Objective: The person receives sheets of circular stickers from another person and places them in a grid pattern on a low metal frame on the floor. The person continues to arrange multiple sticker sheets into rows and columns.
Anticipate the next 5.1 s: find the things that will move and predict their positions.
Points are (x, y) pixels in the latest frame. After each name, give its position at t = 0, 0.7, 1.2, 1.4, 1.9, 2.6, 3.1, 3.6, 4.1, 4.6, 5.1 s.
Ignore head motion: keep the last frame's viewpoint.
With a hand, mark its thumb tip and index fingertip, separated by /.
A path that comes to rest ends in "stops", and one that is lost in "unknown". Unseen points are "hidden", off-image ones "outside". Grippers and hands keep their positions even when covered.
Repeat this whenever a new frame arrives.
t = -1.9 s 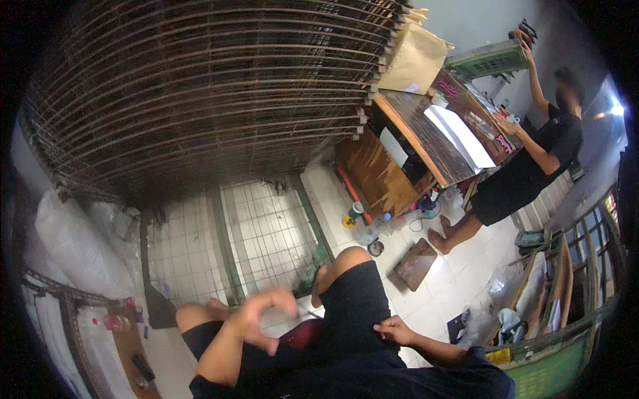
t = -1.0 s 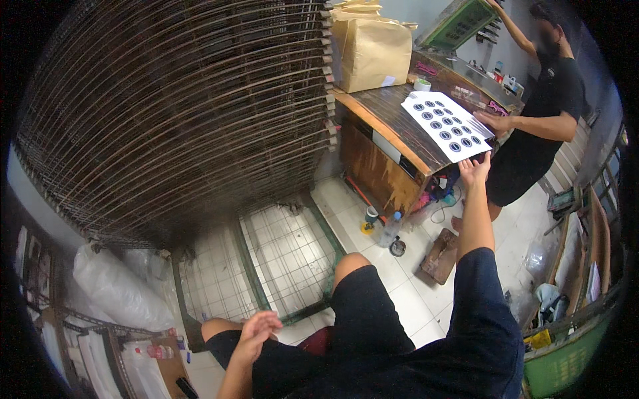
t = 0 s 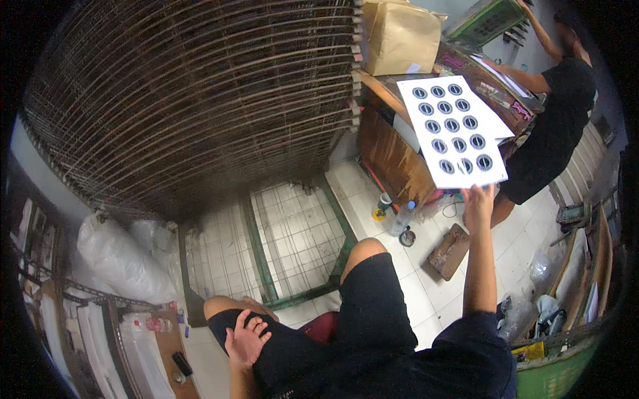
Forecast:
white sheet of round black stickers: (451, 130) (336, 207) (321, 195) (319, 195) (320, 198) stops
left hand: (227, 328)/(248, 311) (205, 353)/(213, 333) (185, 378)/(199, 361) (184, 381)/(198, 369) (181, 372)/(196, 360) (181, 359)/(196, 350) (196, 345)/(207, 333) (238, 321)/(239, 307) (315, 323)/(307, 306) (315, 310)/(304, 293) (311, 312)/(301, 296)
right hand: (475, 186)/(483, 171) (369, 229)/(375, 215) (338, 213)/(345, 205) (338, 215)/(343, 207) (339, 219)/(345, 213) (339, 225)/(345, 223) (336, 251)/(347, 245) (319, 210)/(321, 204) (337, 244)/(337, 234) (344, 224)/(344, 211) (513, 150)/(504, 150)

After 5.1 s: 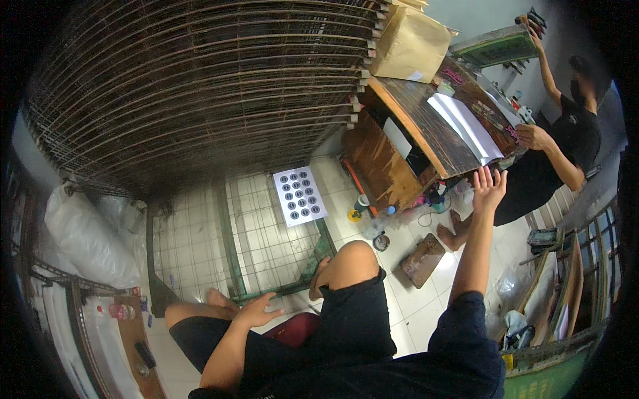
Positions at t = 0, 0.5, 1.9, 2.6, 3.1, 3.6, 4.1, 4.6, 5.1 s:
white sheet of round black stickers: hidden (462, 135) (267, 236) (258, 200) (258, 204) stops
left hand: (284, 312)/(273, 294) (278, 314)/(267, 295) (261, 279)/(252, 272) (254, 227)/(249, 224) (258, 234)/(251, 230) (262, 236)/(253, 234) (262, 236)/(255, 234) (264, 242)/(256, 246) (277, 280)/(272, 272)
right hand: (506, 171)/(495, 169) (493, 156)/(482, 151) (371, 295)/(376, 279) (377, 296)/(388, 280) (383, 297)/(393, 282) stops

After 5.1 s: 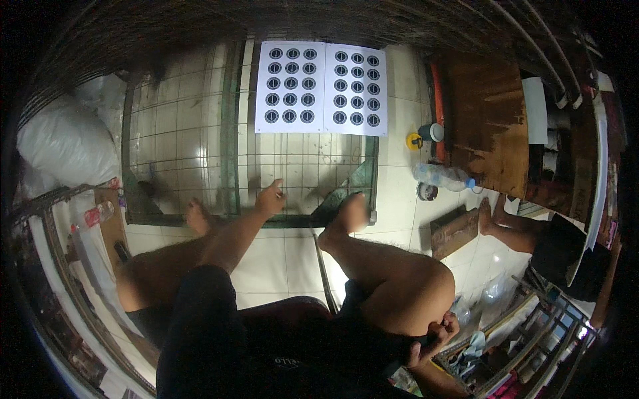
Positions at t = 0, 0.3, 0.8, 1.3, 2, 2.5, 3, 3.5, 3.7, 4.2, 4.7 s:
white sheet of round black stickers: hidden hidden hidden hidden (598, 214) (497, 307) outside outside outside outside outside
left hand: (285, 195)/(281, 180) (299, 215)/(297, 201) (280, 238)/(281, 221) (310, 194)/(301, 167) (278, 263)/(268, 234) (282, 321)/(303, 268) outside outside/(214, 393) outside/(214, 384) outside/(214, 380) (259, 398)/(208, 347)
right hand: (412, 344)/(431, 325) (412, 343)/(431, 323) (412, 337)/(437, 313) (595, 279)/(587, 255) (586, 252)/(590, 242) (470, 364)/(496, 334) (458, 397)/(483, 359) (461, 393)/(490, 355) (465, 390)/(491, 354) (469, 385)/(501, 347) (463, 387)/(488, 357)

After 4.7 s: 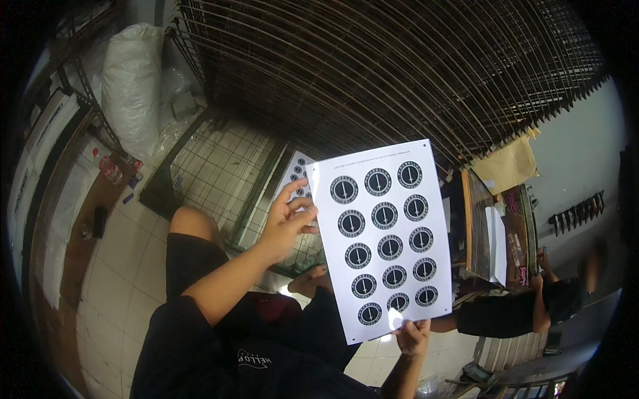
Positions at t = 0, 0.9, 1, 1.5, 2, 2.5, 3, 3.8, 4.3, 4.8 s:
white sheet of round black stickers: (385, 241) (287, 188) (275, 179) (263, 155) (263, 160) stops
white sheet of round black stickers: hidden hidden hidden hidden hidden hidden hidden (485, 244) (482, 240) (422, 228)
left hand: (313, 210)/(307, 184) (265, 226)/(265, 218) (254, 209)/(251, 200) (243, 181)/(239, 176) (247, 190)/(242, 185) (246, 192)/(239, 187) (237, 207)/(224, 198) (260, 186)/(249, 173) (302, 253)/(307, 230) (348, 270)/(343, 236)
right hand: (407, 322)/(415, 298) (284, 255)/(286, 248) (297, 265)/(297, 259) (375, 279)/(378, 278) (379, 270)/(380, 276) (381, 273)/(382, 278) (386, 272)/(383, 275) (499, 277)/(490, 273) (468, 286)/(472, 280) (356, 286)/(363, 270)

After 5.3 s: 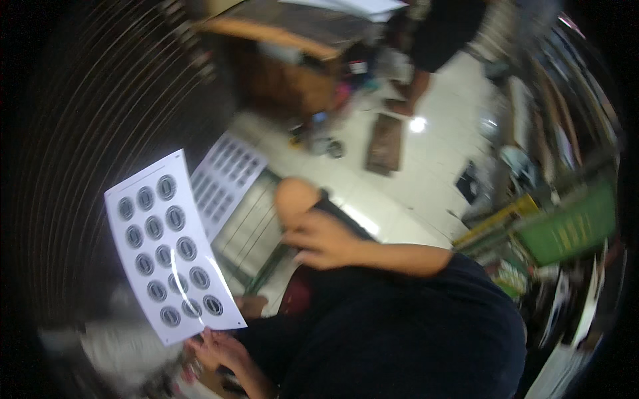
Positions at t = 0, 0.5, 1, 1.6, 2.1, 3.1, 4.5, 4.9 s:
white sheet of round black stickers: (168, 251) (160, 314) (170, 264) (175, 250) stops
white sheet of round black stickers: hidden hidden hidden hidden hidden hidden (354, 13) (265, 105)
left hand: (207, 327)/(184, 326) (203, 347)/(194, 351) (196, 278)/(193, 285) (199, 264)/(195, 270) (200, 261)/(196, 267) (231, 279)/(226, 282) (228, 273)/(218, 268) (278, 240)/(245, 217)
right hand: (303, 257)/(292, 239) (335, 176)/(335, 169) (346, 158)/(350, 155) (337, 159)/(339, 145) (336, 160)/(334, 142) (349, 168)/(349, 157) (377, 33)/(380, 22) (301, 186)/(321, 147)

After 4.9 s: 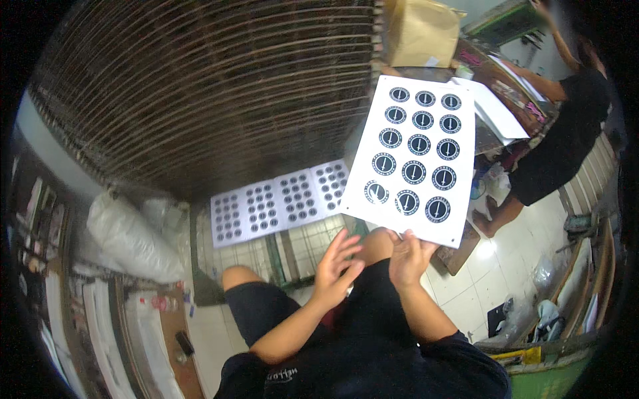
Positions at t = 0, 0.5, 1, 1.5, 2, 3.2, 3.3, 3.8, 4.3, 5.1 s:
white sheet of round black stickers: (416, 155) (401, 157) (185, 262) (184, 237) (195, 226) stops
left hand: (361, 264)/(344, 229) (366, 249)/(353, 230) (204, 317)/(198, 315) (192, 266)/(191, 264) (196, 251)/(193, 250) (254, 293)/(250, 294) (265, 305)/(264, 306) (223, 277)/(215, 269) (306, 301)/(300, 280) (300, 301)/(292, 282)
right hand: (409, 231)/(435, 211) (371, 275)/(372, 250) (434, 247)/(438, 232) (425, 236)/(432, 229) (405, 227)/(419, 221) (415, 238)/(424, 224) (410, 243)/(419, 228) (402, 256)/(408, 242) (509, 170)/(501, 170) (504, 129)/(502, 127)

